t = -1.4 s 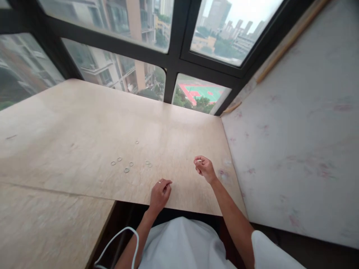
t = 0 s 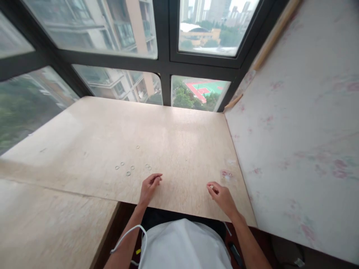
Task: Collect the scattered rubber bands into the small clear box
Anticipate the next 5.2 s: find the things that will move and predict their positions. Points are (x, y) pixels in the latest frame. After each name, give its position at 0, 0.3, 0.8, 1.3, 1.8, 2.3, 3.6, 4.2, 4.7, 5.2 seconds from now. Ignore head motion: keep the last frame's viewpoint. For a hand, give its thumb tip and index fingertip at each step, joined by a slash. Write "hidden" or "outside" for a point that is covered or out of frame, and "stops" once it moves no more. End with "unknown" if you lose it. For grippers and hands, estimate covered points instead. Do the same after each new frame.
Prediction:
small grayish rubber band: (137, 147) (137, 147) (137, 148) (146, 152) (206, 168) (228, 175) hidden hidden hidden hidden
light green rubber band: (149, 168) (149, 168) (149, 168) (149, 168) (149, 168) (149, 168) (149, 168) (155, 170) (176, 169) (229, 182)
left hand: (158, 177)/(161, 175) (131, 156)/(133, 153) (136, 148)/(137, 149) (145, 151)/(144, 153) (207, 164)/(205, 166) (227, 178)/(228, 180) (169, 188)/(174, 184) (168, 191)/(174, 188) (169, 189)/(174, 188) (173, 188)/(176, 188)
right hand: (209, 187)/(206, 187) (197, 189)/(194, 189) (198, 187)/(197, 186) (199, 186)/(196, 185) (200, 184)/(197, 183) (200, 188)/(200, 192) (158, 171)/(158, 166) (156, 171)/(155, 171) (176, 170)/(175, 172) (226, 181)/(227, 182)

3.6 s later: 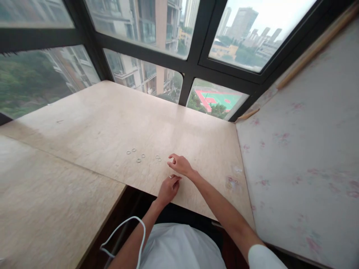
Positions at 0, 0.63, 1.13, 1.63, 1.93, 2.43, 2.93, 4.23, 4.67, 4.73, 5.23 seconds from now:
light green rubber band: (159, 160) (164, 162) (186, 165) (237, 186) (243, 186) (239, 184) hidden hidden hidden hidden hidden
pale gray-green rubber band: (157, 157) (157, 157) (157, 157) (157, 157) (157, 157) (157, 157) (157, 157) (164, 163) (209, 172) (218, 176) (238, 184)
left hand: (177, 181)/(183, 179) (177, 184)/(183, 182) (178, 182)/(183, 182) (182, 182)/(184, 183) (183, 181)/(184, 182) (183, 180)/(184, 180) (182, 179)/(183, 179) (164, 162)/(163, 162) (213, 172)/(210, 172) (223, 176)/(220, 176) (239, 185)/(238, 185)
right hand: (169, 163)/(169, 159) (166, 163)/(165, 163) (186, 166)/(185, 167) (236, 185)/(234, 187) (243, 186)/(241, 187) (243, 186)/(239, 187) (214, 195)/(210, 193) (217, 191)/(213, 190) (217, 190)/(213, 188) (218, 190)/(213, 187) (217, 191)/(216, 196)

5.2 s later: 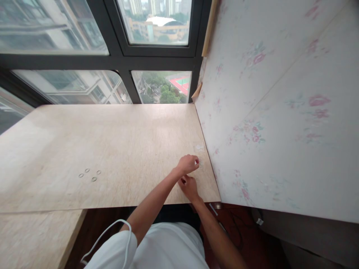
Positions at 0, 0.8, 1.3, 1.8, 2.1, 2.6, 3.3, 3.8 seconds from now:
gray-green rubber band: (99, 172) (99, 172) (99, 172) (99, 172) (99, 172) (101, 176) (138, 167) (197, 163)
left hand: (197, 165)/(198, 164) (192, 167)/(194, 164) (138, 179)/(138, 174) (121, 188)/(124, 182) (120, 191)/(123, 185) (119, 192)/(123, 185) (119, 189)/(124, 186) (124, 187)/(128, 184)
right hand: (180, 178)/(180, 182) (180, 178)/(179, 182) (176, 177)/(176, 176) (116, 173)/(116, 166) (100, 176)/(96, 171) (101, 175)/(103, 175) (136, 168)/(138, 169) (194, 164)/(196, 165)

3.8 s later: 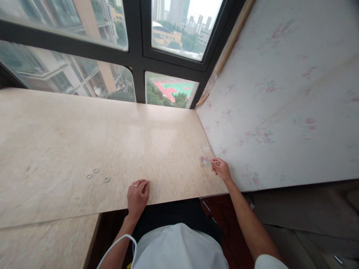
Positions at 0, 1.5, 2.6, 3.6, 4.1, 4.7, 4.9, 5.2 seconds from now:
green rubber band: (107, 179) (107, 179) (129, 174) (211, 161) (211, 162) hidden hidden hidden
left hand: (147, 184)/(149, 182) (112, 184)/(103, 179) (129, 175)/(129, 173) (211, 164)/(209, 162) (210, 165)/(209, 158) (157, 182)/(157, 185) (153, 185)/(153, 188) (151, 187)/(153, 188)
right hand: (211, 161)/(210, 162) (201, 177)/(200, 178) (201, 176)/(200, 177) (203, 173)/(200, 175) (204, 174)/(200, 175) (197, 175)/(195, 177) (175, 175)/(173, 174) (125, 180)/(121, 174)

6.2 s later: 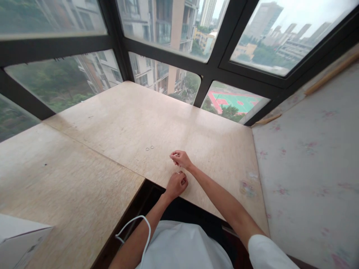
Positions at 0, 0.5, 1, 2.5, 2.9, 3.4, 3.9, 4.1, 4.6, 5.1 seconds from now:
black rubber band: (171, 156) (223, 176) (273, 194) hidden hidden hidden hidden hidden hidden hidden
black rubber band: (148, 149) (148, 149) (148, 149) (148, 149) (148, 150) (167, 157) (207, 165) (223, 171) (252, 187) hidden
left hand: (185, 180)/(185, 182) (187, 178)/(186, 181) (189, 178)/(187, 181) (150, 151)/(146, 148) (149, 151)/(148, 152) (169, 155)/(165, 156) (210, 168)/(208, 164) (228, 175)/(225, 171) (256, 193)/(255, 191) (258, 195)/(258, 191)
right hand: (171, 156)/(171, 158) (224, 176)/(225, 181) (275, 193)/(271, 194) (231, 196)/(228, 196) (231, 196)/(229, 196) (231, 196)/(228, 196) (233, 197)/(229, 196) (235, 197)/(230, 195) (235, 197)/(231, 197) (234, 196)/(231, 200)

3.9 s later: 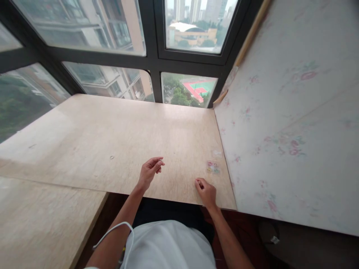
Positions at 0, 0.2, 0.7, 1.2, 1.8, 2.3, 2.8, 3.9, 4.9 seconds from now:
black rubber band: (163, 159) (180, 160) (215, 166) hidden hidden hidden hidden hidden hidden
black rubber band: (112, 157) (112, 157) (112, 157) (112, 157) (112, 157) (112, 157) (112, 157) (132, 153) (218, 167)
left hand: (162, 162)/(162, 159) (180, 164)/(180, 160) (216, 170)/(216, 168) (220, 171)/(220, 167) (178, 163)/(178, 160) (157, 171)/(157, 166) (154, 174)/(156, 170) (152, 173)/(156, 170) (155, 171)/(157, 168)
right hand: (197, 181)/(196, 181) (198, 180)/(196, 180) (199, 180)/(198, 182) (199, 179)/(198, 184) (198, 180)/(196, 180) (168, 169)/(167, 167) (112, 160)/(111, 155) (130, 153)/(133, 155) (217, 167)/(217, 168)

